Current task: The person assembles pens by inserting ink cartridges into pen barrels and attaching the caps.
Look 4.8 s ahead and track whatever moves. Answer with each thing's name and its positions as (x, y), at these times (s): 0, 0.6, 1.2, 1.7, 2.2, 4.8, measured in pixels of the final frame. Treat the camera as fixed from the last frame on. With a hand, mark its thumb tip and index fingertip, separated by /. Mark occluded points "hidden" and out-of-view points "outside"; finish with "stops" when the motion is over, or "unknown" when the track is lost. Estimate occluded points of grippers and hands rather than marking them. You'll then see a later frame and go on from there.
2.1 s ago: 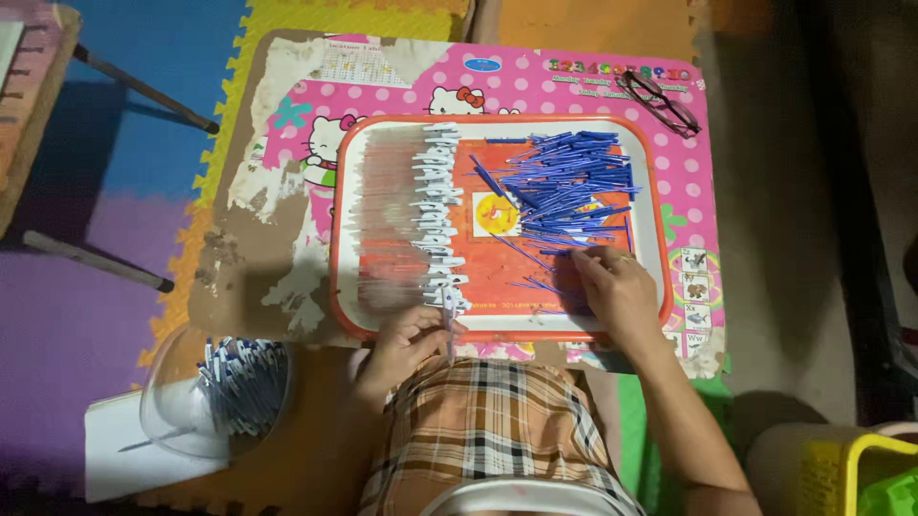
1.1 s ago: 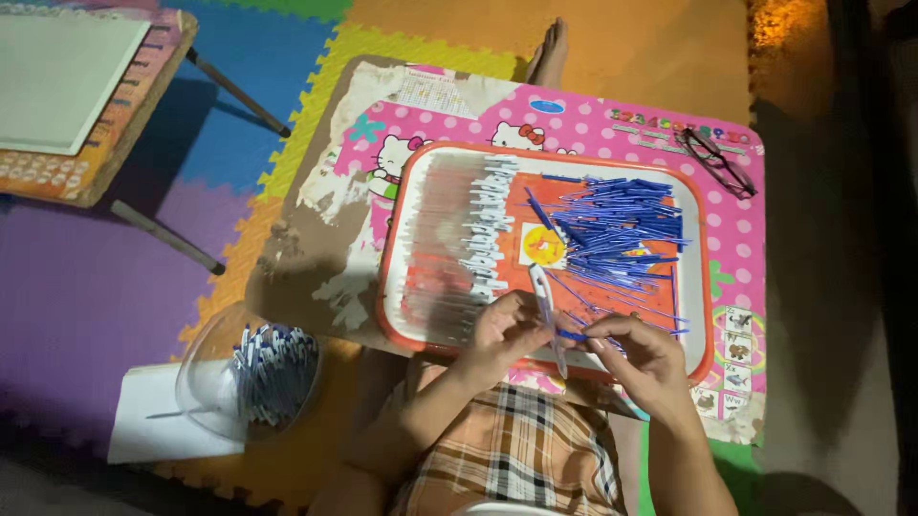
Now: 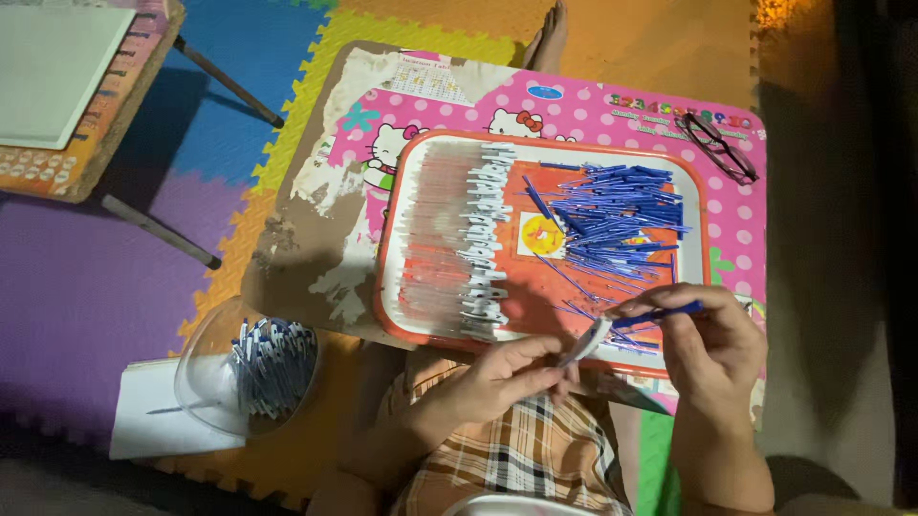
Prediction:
blue pen plunger cap: (657, 314) (632, 310) (633, 314) (629, 307) (626, 300) hidden
left hand: (559, 376)/(573, 373) (560, 375)/(576, 387) (563, 379)/(582, 379) (574, 377)/(611, 352) (571, 378)/(610, 354) (529, 385)/(542, 371)
right hand: (672, 315)/(657, 304) (624, 310)/(619, 304) (615, 325)/(606, 322) (639, 316)/(611, 290) (640, 293)/(628, 287) unknown

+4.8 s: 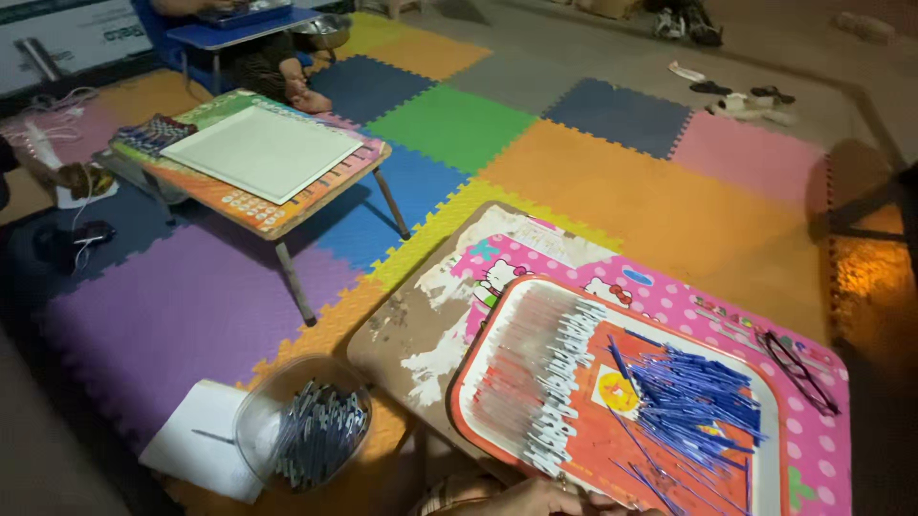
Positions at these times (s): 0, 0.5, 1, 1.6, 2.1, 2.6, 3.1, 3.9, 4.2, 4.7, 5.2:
clear pen barrel with white clip: hidden outside outside outside outside (298, 348) hidden hidden hidden hidden hidden
small metal spring: hidden hidden hidden hidden hidden hidden hidden hidden hidden (628, 479) (616, 502)
blue ink cartridge: hidden hidden hidden hidden hidden hidden hidden hidden hidden (703, 486) outside
left hand: outside outside outside outside outside (307, 359)/(301, 353) (294, 361)/(290, 347) (610, 454)/(607, 451) (608, 491)/(622, 485) (616, 479)/(620, 465) outside/(625, 495)

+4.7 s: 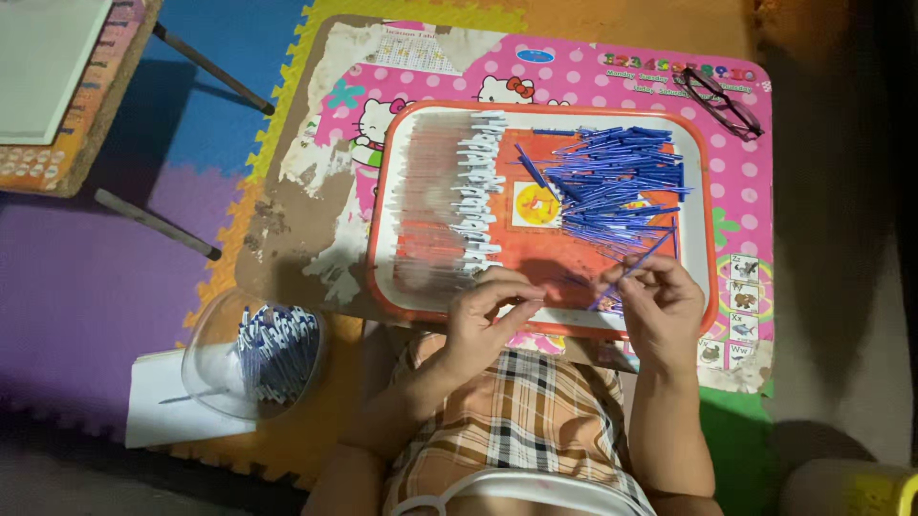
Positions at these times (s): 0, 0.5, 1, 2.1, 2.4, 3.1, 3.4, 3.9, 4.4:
small metal spring: (552, 301) (537, 338) (541, 344) hidden hidden hidden hidden hidden hidden
blue ink cartridge: (631, 269) (709, 389) (652, 361) (649, 310) (641, 313) (611, 325) (593, 305) hidden hidden
clear pen barrel with white clip: hidden hidden hidden hidden hidden (508, 293) (523, 327) (504, 327) (508, 314)
left hand: (541, 305)/(542, 291) (551, 347)/(544, 330) (556, 353)/(548, 334) (446, 225)/(451, 226) (453, 233)/(458, 232) (486, 293)/(506, 292) (520, 346)/(526, 317) (520, 337)/(519, 305) (507, 330)/(510, 304)
right hand: (619, 285)/(632, 258) (681, 375)/(667, 365) (646, 370)/(660, 359) (665, 317)/(660, 303) (648, 318)/(648, 310) (604, 328)/(604, 326) (581, 322)/(597, 287) (528, 324)/(518, 289) (651, 277)/(653, 272)

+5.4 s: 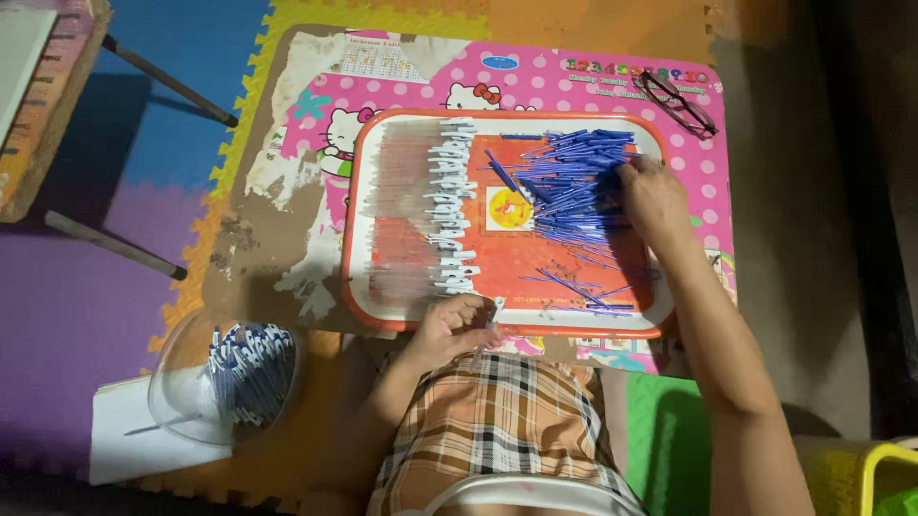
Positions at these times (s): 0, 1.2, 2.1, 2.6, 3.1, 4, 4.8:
clear pen barrel with white clip: (492, 315) (525, 312) (537, 344) (534, 332) (549, 338) (575, 352) (571, 344)
blue pen plunger cap: hidden (572, 306) (610, 321) (588, 306) (601, 313) (610, 319) hidden
left hand: (496, 337)/(497, 313) (536, 328)/(529, 291) (549, 357)/(546, 324) (548, 336)/(541, 319) (564, 346)/(556, 326) (567, 383)/(581, 352) (558, 380)/(575, 348)
right hand: (627, 180)/(622, 172) (577, 317)/(565, 297) (618, 323)/(603, 312) (572, 315)/(568, 313) (576, 325)/(576, 321) (616, 321)/(609, 315) (602, 338)/(600, 299)

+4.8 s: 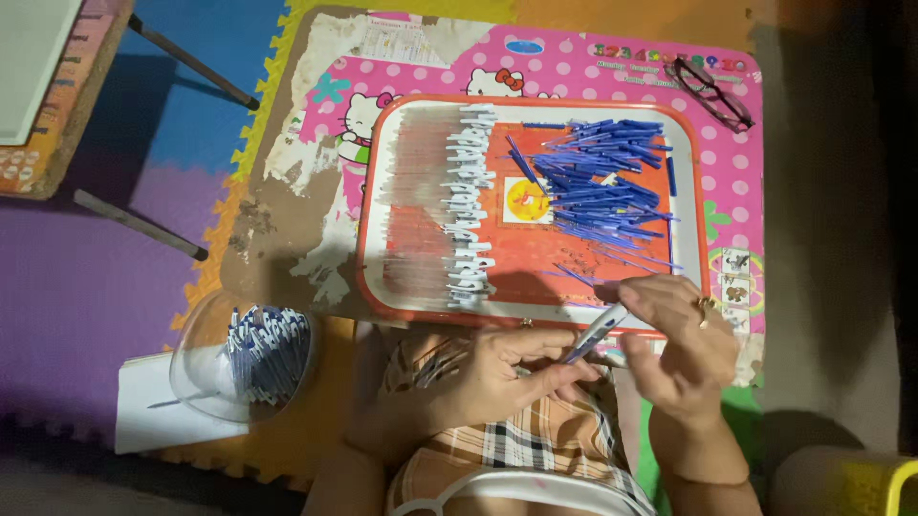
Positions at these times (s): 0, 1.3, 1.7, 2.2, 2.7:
clear pen barrel with white clip: (590, 338) (566, 288) (562, 283) (568, 283) (560, 291)
left hand: (574, 374)/(592, 343) (547, 301)/(559, 284) (544, 302)/(556, 283) (546, 303)/(549, 281) (539, 308)/(547, 288)
right hand: (623, 334)/(623, 293) (633, 264)/(582, 271) (616, 253)/(581, 264) (564, 273)/(568, 265) (607, 268)/(571, 285)

